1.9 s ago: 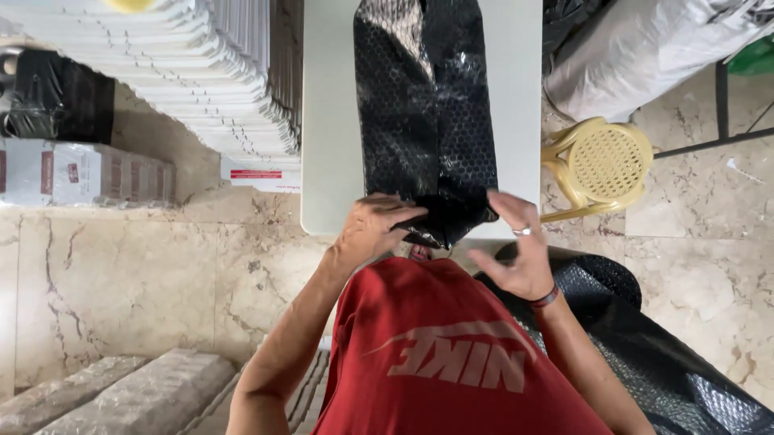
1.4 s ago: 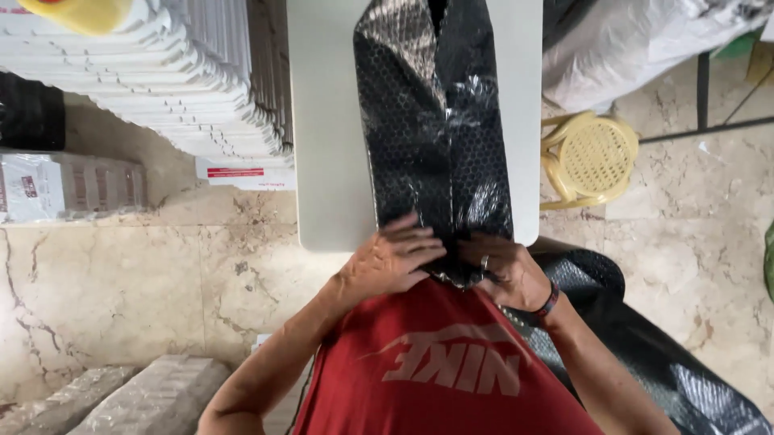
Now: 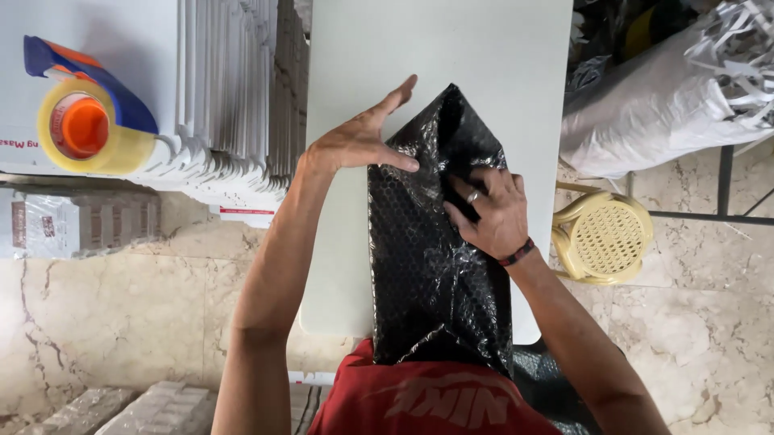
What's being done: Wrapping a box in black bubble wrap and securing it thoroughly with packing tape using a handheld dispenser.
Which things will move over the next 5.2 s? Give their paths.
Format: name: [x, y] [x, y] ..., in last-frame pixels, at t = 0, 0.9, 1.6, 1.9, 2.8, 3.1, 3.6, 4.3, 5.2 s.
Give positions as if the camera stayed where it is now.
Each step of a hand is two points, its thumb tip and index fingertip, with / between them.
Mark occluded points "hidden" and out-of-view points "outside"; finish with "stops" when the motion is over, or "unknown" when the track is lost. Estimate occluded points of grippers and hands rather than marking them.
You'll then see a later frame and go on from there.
box wrapped in black bubble wrap: [439, 254] [442, 253] [440, 254] [440, 254] [437, 251] [438, 255] [440, 260] [439, 292] [425, 287]
blue and orange tape dispenser with tape roll: [91, 111] [91, 111] [91, 111] [91, 111] [91, 111] [91, 111] [91, 111] [91, 111] [395, 163]
left hand: [413, 171]/[416, 77] [423, 190]/[428, 205] [450, 149]/[453, 112] [449, 172]/[471, 162] [426, 219]/[461, 202] [440, 272]/[438, 228] [436, 353]/[444, 240] [437, 332]/[443, 237] [430, 326]/[435, 236]
right hand: [446, 200]/[455, 184] [452, 207]/[463, 198] [441, 206]/[441, 182] [449, 196]/[446, 177] [461, 217]/[464, 200] [461, 222]/[452, 209] [431, 336]/[465, 332] [286, 231]/[295, 179] [404, 158]/[400, 122]

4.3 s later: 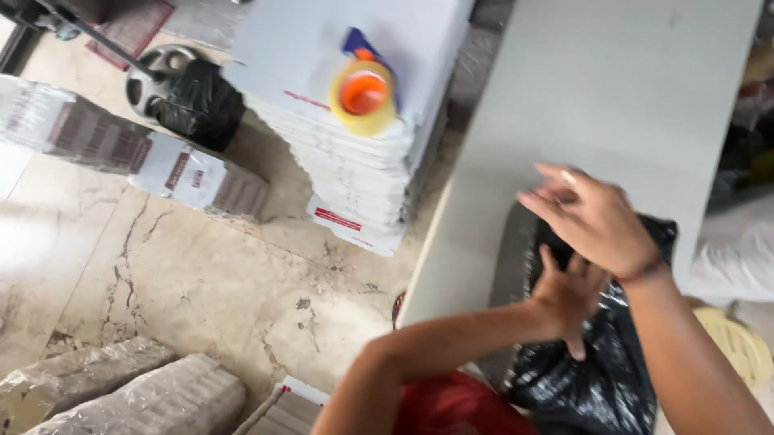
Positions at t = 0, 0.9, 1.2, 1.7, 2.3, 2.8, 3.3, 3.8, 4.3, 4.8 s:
box wrapped in black bubble wrap: [593, 320] [577, 312] [575, 305] [581, 305] [590, 301] [590, 313] [590, 325] [592, 314] stops
blue and orange tape dispenser with tape roll: [364, 85] [638, 176] [656, 247] [634, 245] [625, 402] outside outside outside outside outside
right hand: [528, 204]/[536, 168] [658, 172]/[651, 146] [643, 242]/[667, 213] [625, 222]/[648, 227] [620, 399]/[637, 370] outside outside outside outside outside

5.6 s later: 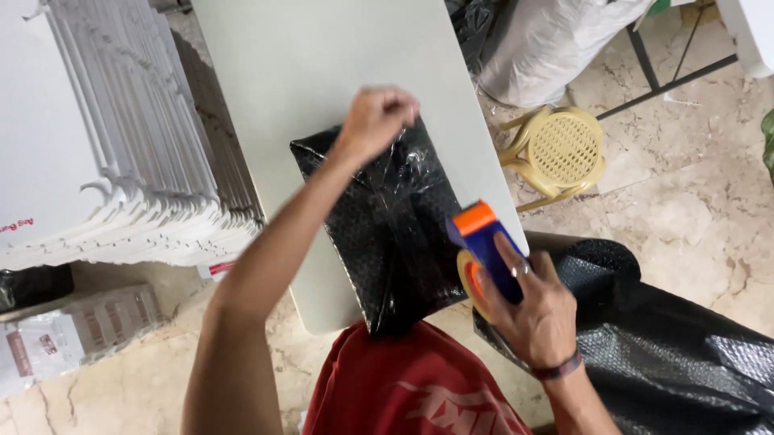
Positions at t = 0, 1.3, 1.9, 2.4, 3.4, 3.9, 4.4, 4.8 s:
box wrapped in black bubble wrap: [385, 224] [395, 222] [400, 217] [400, 217] [388, 215] [381, 210] [388, 213] [393, 215]
blue and orange tape dispenser with tape roll: [486, 257] [534, 364] [535, 403] [543, 368] [436, 199] [458, 245] [500, 346] [496, 355]
left hand: [414, 109]/[418, 116] [470, 174]/[460, 137] [495, 335]/[495, 325] [527, 330]/[526, 308] [383, 97]/[376, 84] [433, 140]/[429, 101] unknown
right hand: [479, 281]/[505, 235] [526, 379]/[539, 343] [520, 382]/[525, 362] [532, 389]/[555, 360] [425, 208]/[441, 178] [450, 253]/[464, 219] [489, 366]/[505, 331] [487, 378]/[503, 340]

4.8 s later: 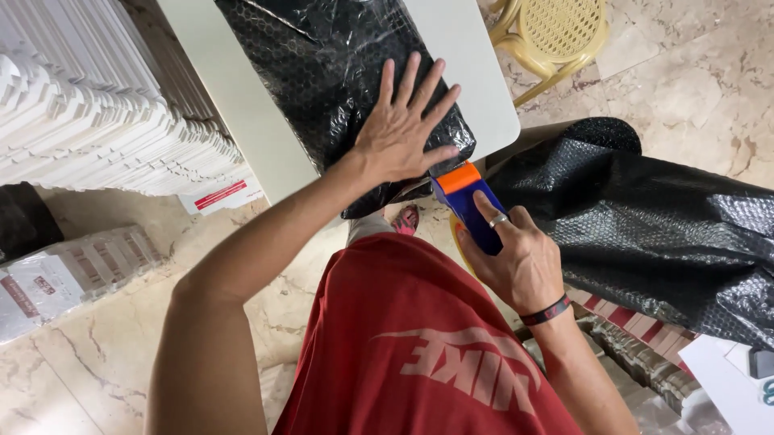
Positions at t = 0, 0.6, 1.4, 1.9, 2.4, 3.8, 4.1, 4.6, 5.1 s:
blue and orange tape dispenser with tape roll: [472, 211] [469, 229] [518, 292] [430, 241] [336, 137] [410, 274] [414, 248] [458, 369] [453, 326]
left hand: [458, 151]/[460, 83] [458, 174]/[465, 102] [484, 240]/[471, 223] [399, 185]/[407, 193] outside unknown
right hand: [462, 235]/[478, 195] [464, 229]/[468, 201] [509, 311]/[533, 280] [426, 267]/[437, 230] [326, 170]/[343, 117] [399, 299]/[419, 260] [404, 253]/[415, 230] [450, 349]/[456, 348] [441, 344]/[463, 318]

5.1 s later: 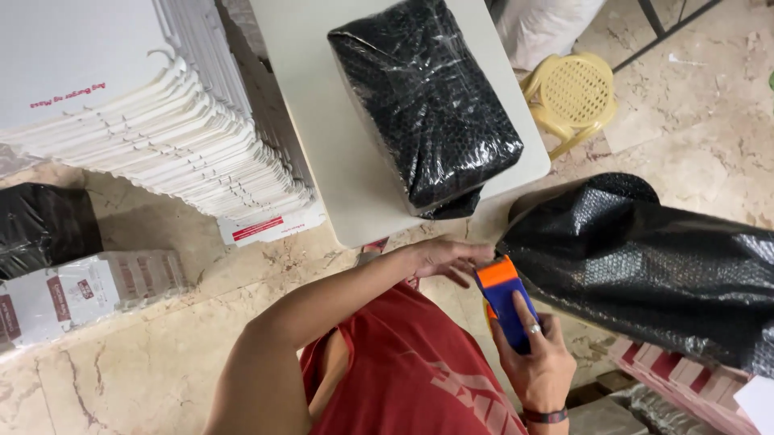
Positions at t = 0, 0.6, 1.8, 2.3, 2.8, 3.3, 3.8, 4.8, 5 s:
box wrapped in black bubble wrap: [424, 103] [424, 103] [439, 108] [431, 98] [427, 106] [432, 96] stops
blue and orange tape dispenser with tape roll: [508, 304] [420, 169] [436, 202] [452, 245] [475, 387] [483, 329] [398, 200] [358, 123] [370, 126]
left hand: [488, 247]/[490, 256] [376, 87]/[378, 88] [424, 84]/[419, 40] [449, 201]/[467, 148] [427, 201]/[465, 162] [415, 234]/[459, 207] [371, 151]/[387, 157] [349, 98]/[357, 101] [334, 50]/[340, 52]
right hand: [495, 325]/[519, 294] [413, 204]/[426, 158] [425, 222]/[445, 191] [440, 255]/[457, 233] [468, 363]/[472, 366] [475, 340]/[503, 317] [392, 232]/[403, 190] [351, 152]/[359, 111] [358, 159]/[370, 114]

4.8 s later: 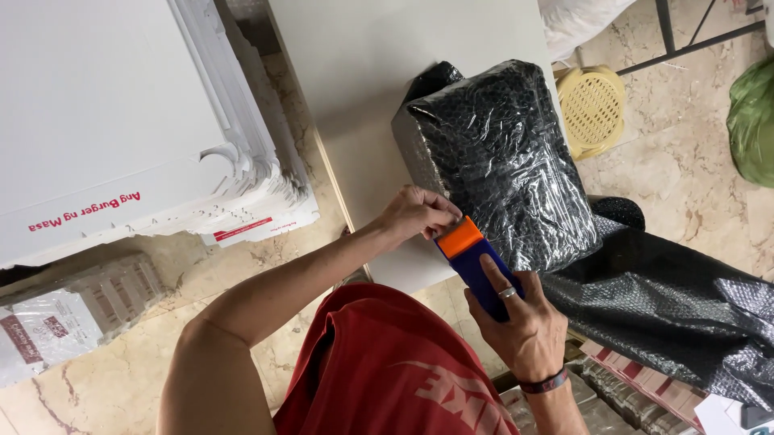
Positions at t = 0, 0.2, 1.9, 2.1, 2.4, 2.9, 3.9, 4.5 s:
blue and orange tape dispenser with tape roll: [479, 266] [497, 276] [531, 366] [528, 359] [524, 356] outside [690, 195] [458, 157]
left hand: [454, 218]/[459, 217] [443, 163]/[448, 164] unknown
right hand: [469, 295]/[485, 257] [479, 306]/[501, 267] [519, 393]/[534, 361] [517, 382]/[534, 349] [514, 381]/[529, 347] [519, 400]/[525, 402] [703, 205]/[695, 197] [472, 158]/[459, 120]

